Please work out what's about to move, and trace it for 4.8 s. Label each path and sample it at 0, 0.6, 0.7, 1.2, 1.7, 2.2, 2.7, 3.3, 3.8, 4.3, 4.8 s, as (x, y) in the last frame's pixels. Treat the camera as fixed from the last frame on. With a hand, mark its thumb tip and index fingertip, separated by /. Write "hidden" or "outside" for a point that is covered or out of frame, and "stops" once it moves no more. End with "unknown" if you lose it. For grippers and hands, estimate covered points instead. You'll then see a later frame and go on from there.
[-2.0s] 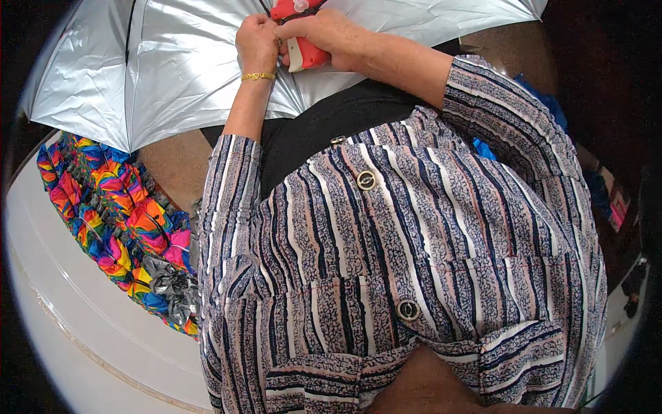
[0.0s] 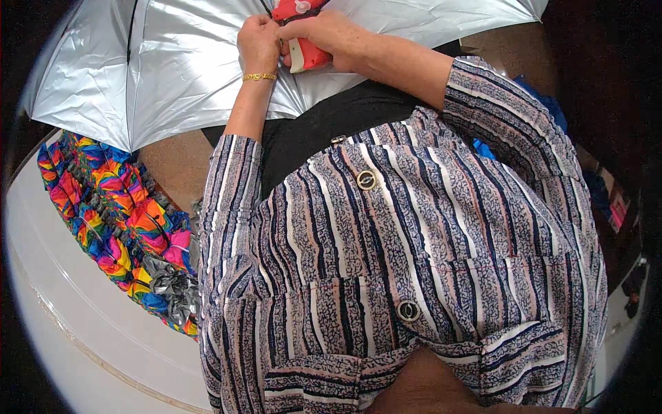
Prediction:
open silver umbrella: (207, 41) (208, 41) (208, 41) (208, 41) (207, 41) (207, 42) (208, 42) outside outside outside outside
left hand: (273, 22)/(273, 23) (274, 22)/(273, 22) (274, 22)/(273, 22) (274, 23)/(273, 22) (272, 22)/(272, 21) (273, 23)/(273, 23) (275, 20)/(274, 22) (274, 21)/(276, 24) (274, 18)/(282, 23) (266, 17)/(271, 22) (260, 18)/(267, 22)
right hand: (279, 39)/(284, 40) (279, 28)/(286, 32) (279, 28)/(286, 31) (278, 30)/(285, 33) (278, 39)/(282, 39) (278, 29)/(283, 32) (280, 39)/(284, 39) (287, 32)/(287, 35) stops

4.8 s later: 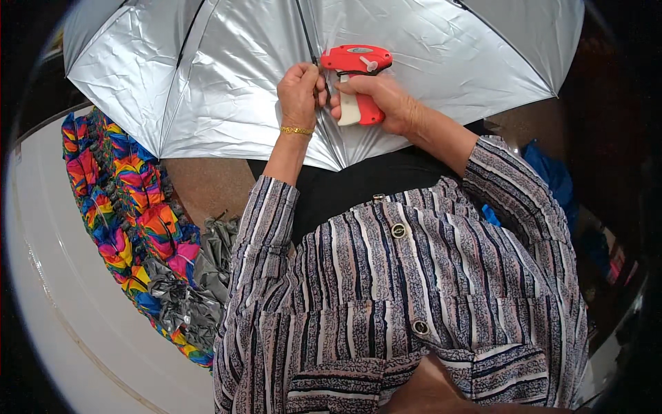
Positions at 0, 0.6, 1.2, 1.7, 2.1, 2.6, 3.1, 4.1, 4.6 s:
red tagging gun: (358, 71) (356, 72) (356, 72) (356, 68) (356, 73) (370, 5) (358, 7) outside (356, 14)
open silver umbrella: (308, 39) (308, 40) (309, 40) (311, 36) (315, 27) (320, 17) (320, 28) (323, 33) (307, 55)
right hand: (344, 87)/(336, 88) (341, 88)/(334, 89) (341, 93)/(335, 92) (343, 88)/(343, 90) (338, 86)/(336, 87) (344, 14)/(343, 17) (333, 19)/(330, 24) (338, 9)/(334, 14) (341, 26)/(338, 32)

